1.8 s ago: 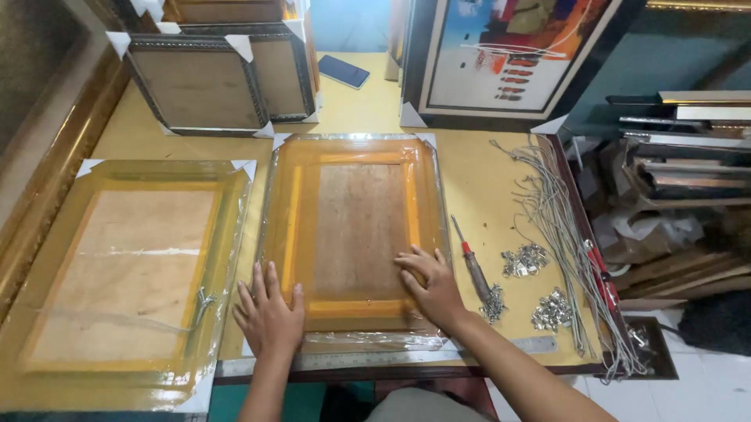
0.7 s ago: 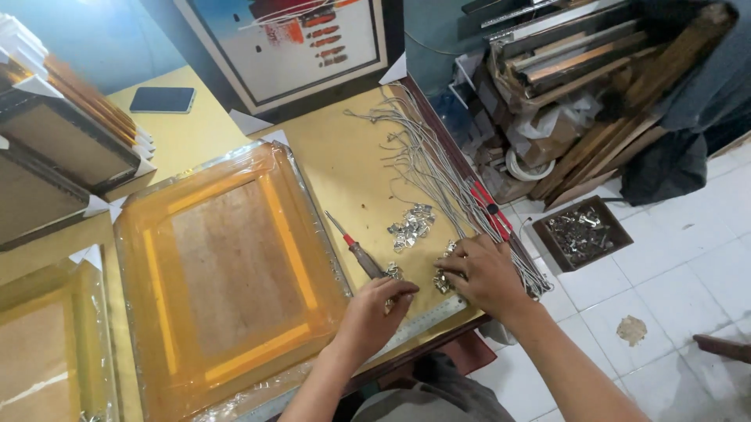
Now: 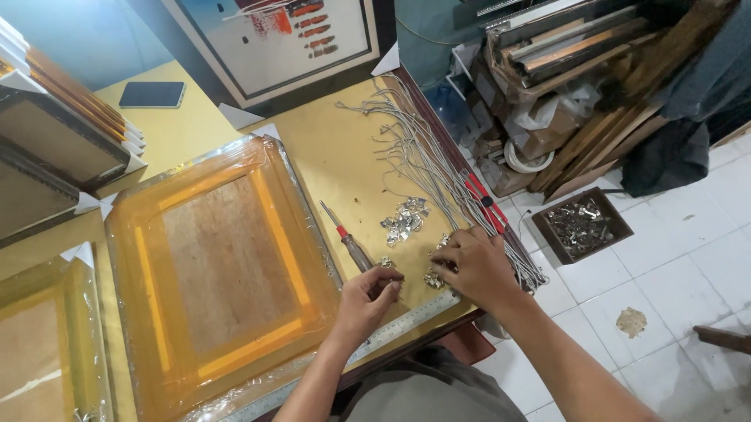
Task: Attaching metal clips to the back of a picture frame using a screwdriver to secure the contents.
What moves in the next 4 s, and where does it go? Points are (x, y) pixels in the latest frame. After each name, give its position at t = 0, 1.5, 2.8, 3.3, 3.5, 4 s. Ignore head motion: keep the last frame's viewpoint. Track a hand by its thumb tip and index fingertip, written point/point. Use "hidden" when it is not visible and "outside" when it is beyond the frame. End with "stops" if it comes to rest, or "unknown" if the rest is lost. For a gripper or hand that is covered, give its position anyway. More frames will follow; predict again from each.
left hand: (398, 286)/(404, 278) (398, 293)/(407, 286) (401, 266)/(427, 271) (396, 281)/(407, 285) (399, 279)/(417, 283) (403, 272)/(428, 269)
right hand: (436, 266)/(437, 261) (443, 281)/(454, 275) (427, 296)/(407, 277) (440, 277)/(443, 266) (443, 269)/(448, 262) (463, 257)/(461, 252)

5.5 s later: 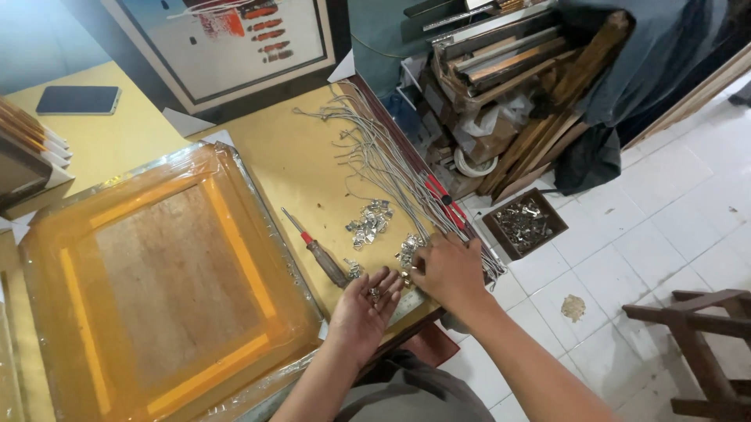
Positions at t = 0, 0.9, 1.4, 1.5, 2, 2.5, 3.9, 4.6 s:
handful of small metal clips and screws: (374, 294) (355, 294) (363, 289) (352, 288) (259, 328) (145, 376) stops
left hand: (366, 276)/(388, 271) (356, 270)/(378, 265) (361, 270)/(380, 266) (351, 269)/(370, 264) (265, 279)/(282, 265) (195, 320)/(189, 292) (208, 325)/(211, 321) (214, 322)/(216, 319)
right hand: (409, 272)/(419, 270) (408, 278)/(416, 275) (394, 255)/(396, 259) (378, 260)/(379, 263) (298, 277)/(304, 279) (246, 301)/(241, 294) (218, 321)/(214, 312) (208, 319)/(215, 323)

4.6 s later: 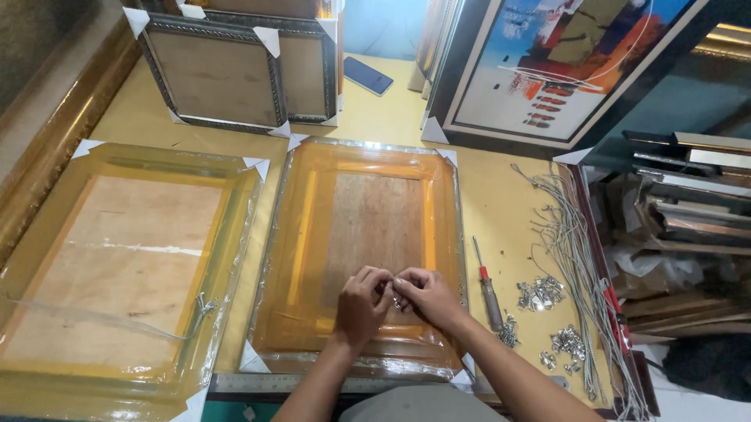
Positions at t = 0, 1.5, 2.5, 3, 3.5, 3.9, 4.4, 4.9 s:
right hand: (391, 281)/(390, 287) (403, 281)/(401, 278) (400, 282)/(398, 278) (402, 282)/(399, 278) (402, 284)/(397, 275) (398, 281)/(405, 272) stops

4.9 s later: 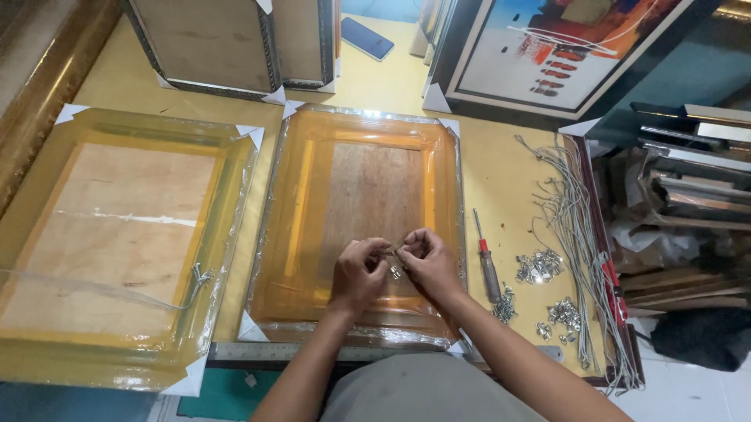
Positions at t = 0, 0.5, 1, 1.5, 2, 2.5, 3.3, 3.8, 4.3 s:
left hand: (384, 262)/(390, 247) (377, 256)/(384, 242) (392, 259)/(394, 253) (393, 258)/(392, 257) (389, 263)/(390, 262) stops
right hand: (401, 254)/(408, 245) (392, 274)/(389, 269) (401, 255)/(397, 247) (404, 257)/(401, 241) (396, 266)/(399, 259) (400, 263)/(400, 247) (402, 266)/(400, 251) (395, 263)/(390, 262) (398, 266)/(393, 262)

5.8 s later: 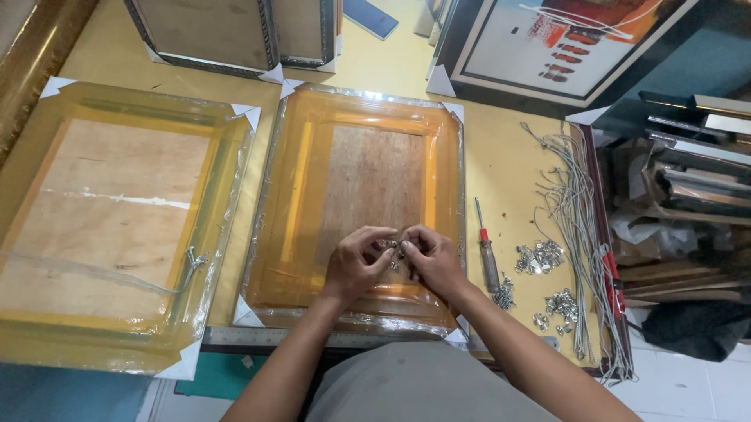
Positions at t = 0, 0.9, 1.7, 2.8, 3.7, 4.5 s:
left hand: (393, 253)/(398, 235) (392, 252)/(389, 247) (392, 254)/(391, 246) (390, 256)/(390, 242) (369, 240)/(372, 229) (386, 246)/(388, 233)

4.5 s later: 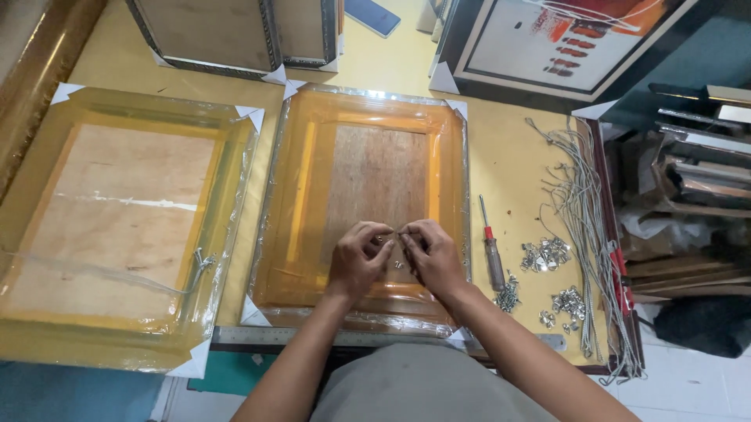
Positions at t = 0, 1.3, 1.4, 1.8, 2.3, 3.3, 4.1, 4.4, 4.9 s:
right hand: (407, 234)/(403, 233) (406, 239)/(410, 238) (406, 249)/(407, 240) (411, 242)/(408, 239) (415, 245)/(410, 236) (398, 246)/(399, 239) (405, 254)/(401, 245) (408, 250)/(405, 242) (400, 254)/(401, 243)

